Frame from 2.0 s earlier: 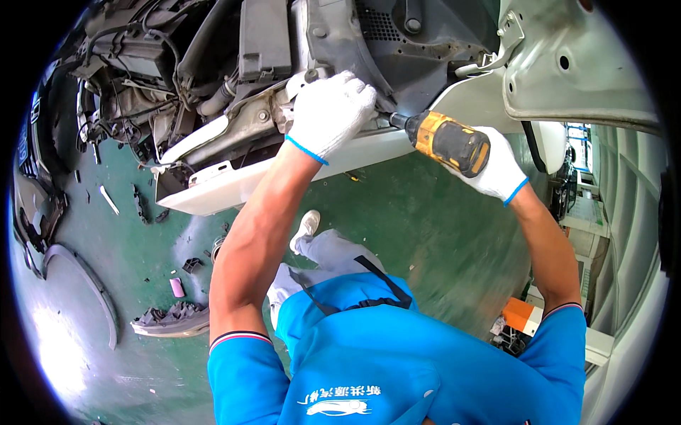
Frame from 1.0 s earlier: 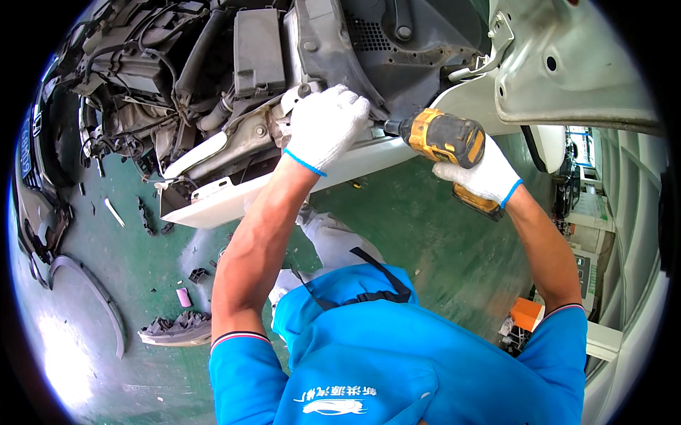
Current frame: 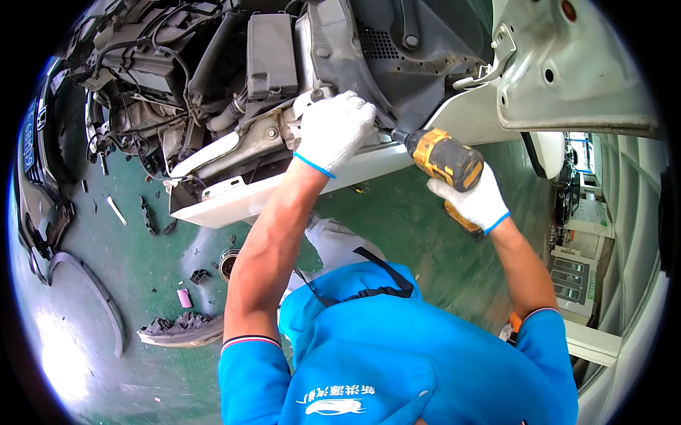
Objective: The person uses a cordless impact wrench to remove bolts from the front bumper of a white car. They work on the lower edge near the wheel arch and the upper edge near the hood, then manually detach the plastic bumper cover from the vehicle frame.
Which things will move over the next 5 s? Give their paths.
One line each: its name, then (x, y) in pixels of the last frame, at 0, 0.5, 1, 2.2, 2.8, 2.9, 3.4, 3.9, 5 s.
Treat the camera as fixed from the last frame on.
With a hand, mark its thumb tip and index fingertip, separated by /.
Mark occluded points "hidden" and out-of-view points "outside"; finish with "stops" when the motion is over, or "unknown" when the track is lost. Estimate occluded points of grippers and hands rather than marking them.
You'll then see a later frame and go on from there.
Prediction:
yellow and black cordless impact wrench: (445, 161) (441, 166) (442, 146) (447, 137) (449, 139) (449, 142) (442, 143) (437, 132) (446, 169)
right hand: (431, 184)/(441, 161) (441, 178)/(445, 163) (448, 157)/(447, 145) (444, 162)/(445, 134) (444, 167)/(442, 140) (443, 170)/(441, 142) (436, 169)/(440, 146) (443, 164)/(445, 138) (436, 194)/(441, 170)

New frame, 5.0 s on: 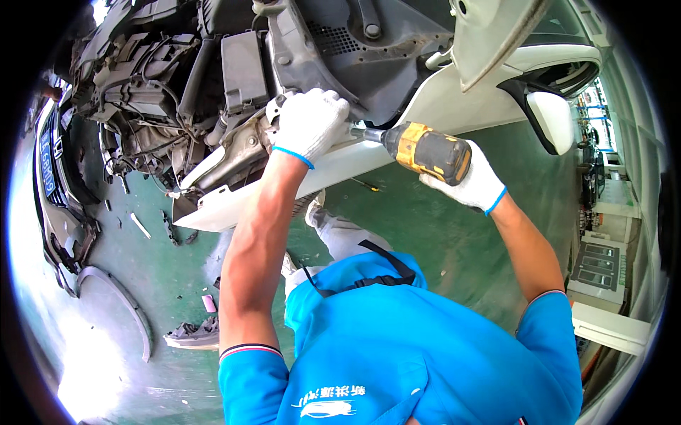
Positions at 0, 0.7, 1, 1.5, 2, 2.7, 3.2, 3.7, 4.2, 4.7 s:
yellow and black cordless impact wrench: (430, 153) (444, 191) (442, 203) (426, 215) (417, 218) (408, 221) (403, 226) stops
left hand: (340, 124)/(333, 115) (333, 137)/(338, 123) (349, 136)/(358, 127) (315, 134)/(314, 128) (297, 126)/(297, 120) (293, 122)/(294, 117) (294, 119)/(298, 113) (292, 118)/(292, 114) (291, 119)/(292, 113) (262, 149)/(266, 139)
right hand: (422, 181)/(426, 154) (426, 210)/(423, 191) (425, 218)/(423, 197) (409, 225)/(412, 206) (401, 224)/(406, 209) (395, 226)/(398, 213) (388, 230)/(393, 219) stops

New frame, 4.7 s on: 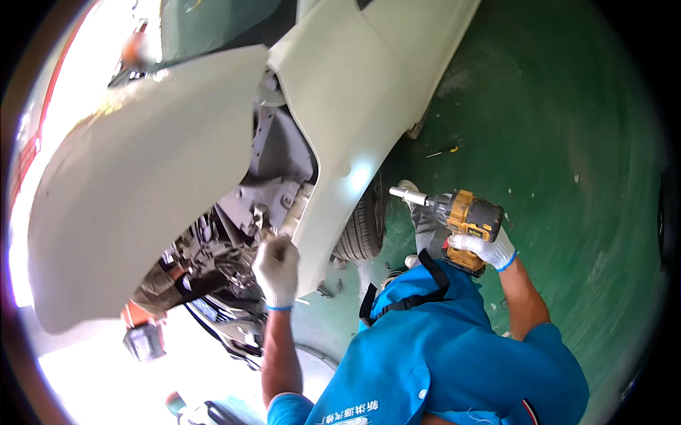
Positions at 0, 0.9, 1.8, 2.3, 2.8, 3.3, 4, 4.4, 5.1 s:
yellow and black cordless impact wrench: (468, 222) (463, 224) (477, 226) (500, 186) (499, 85) outside outside outside outside
left hand: (292, 248)/(289, 239) (390, 303)/(389, 302) (278, 254)/(285, 248) (267, 275)/(271, 277) (318, 172)/(313, 166) (362, 31)/(381, 36) outside outside (236, 39)/(257, 27)
right hand: (452, 243)/(454, 222) (463, 253)/(450, 227) (466, 258)/(463, 222) (487, 218)/(482, 185) (502, 114)/(483, 95) (432, 12)/(437, 20) outside outside outside

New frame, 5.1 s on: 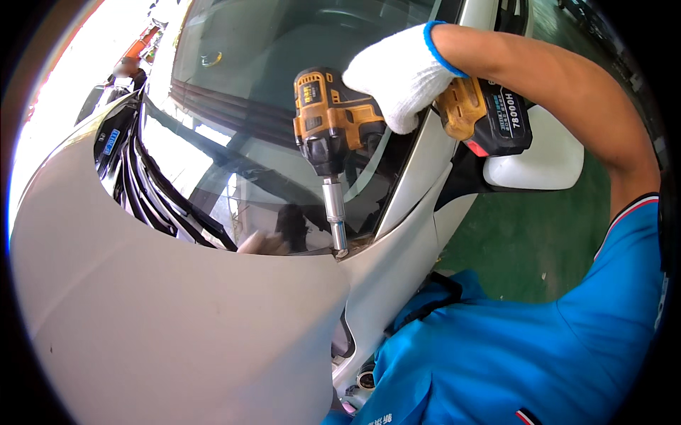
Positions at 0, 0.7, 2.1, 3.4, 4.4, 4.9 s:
yellow and black cordless impact wrench: (343, 117) (300, 142) hidden hidden hidden (315, 144)
left hand: (260, 242)/(287, 227) (307, 227)/(328, 210) (315, 226)/(316, 222) (309, 229)/(308, 225) (306, 225)/(304, 219) (270, 203)/(293, 207)
right hand: (412, 123)/(394, 97) (362, 129)/(355, 117) unknown

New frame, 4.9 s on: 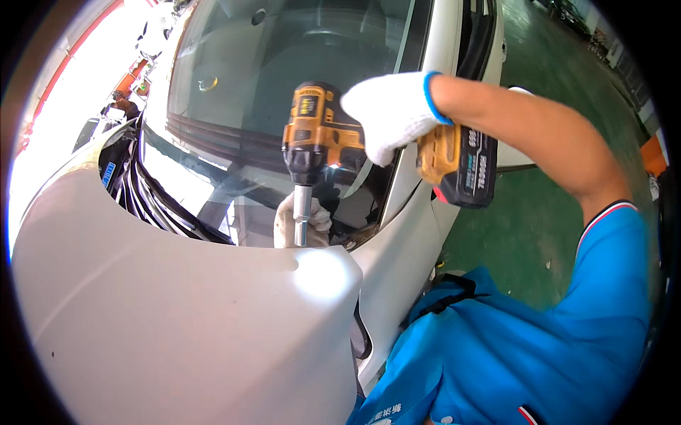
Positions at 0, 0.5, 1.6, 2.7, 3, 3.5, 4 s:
yellow and black cordless impact wrench: (332, 135) (476, 214) (480, 277) (504, 356) (516, 311) (518, 275) (510, 286)
left hand: (289, 195)/(309, 201) (287, 281)/(303, 268) (487, 321)/(473, 318) (486, 415)/(459, 423) (439, 397)/(425, 393) (422, 359)/(405, 355) (426, 356)/(412, 351)
right hand: (385, 153)/(387, 136) (490, 258)/(475, 237) (497, 291)/(476, 279) (508, 364)/(501, 357) (517, 322)/(503, 311) (515, 283)/(505, 272) (508, 296)/(498, 284)

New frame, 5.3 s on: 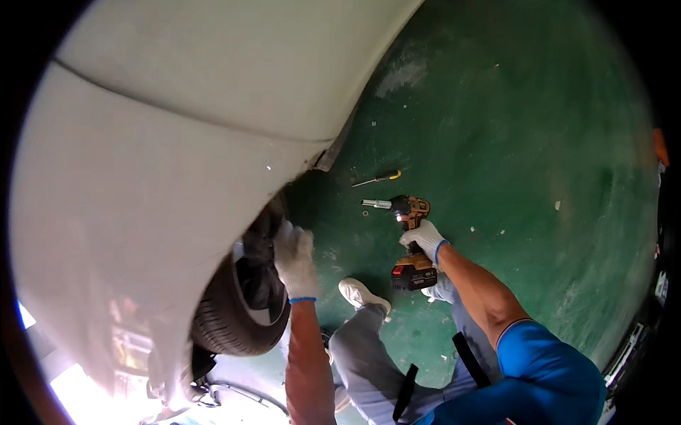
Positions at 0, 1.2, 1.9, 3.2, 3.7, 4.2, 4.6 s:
yellow and black cordless impact wrench: (411, 221) (389, 224) stops
dusty black plastic fender liner: hidden (282, 118) (282, 104) (285, 107) (289, 93) (297, 103) (298, 140)
left hand: (306, 232)/(295, 224) (312, 137)/(303, 133) (306, 132)/(299, 125) (314, 139)/(305, 140) (322, 129)/(306, 131) (336, 138)/(324, 132) (333, 144)/(326, 145)
right hand: (402, 239)/(404, 236) (353, 164)/(348, 141) (312, 179)/(313, 137) (332, 175)/(334, 135) (302, 190)/(306, 155) (372, 150)/(375, 134) (367, 107)/(349, 108)

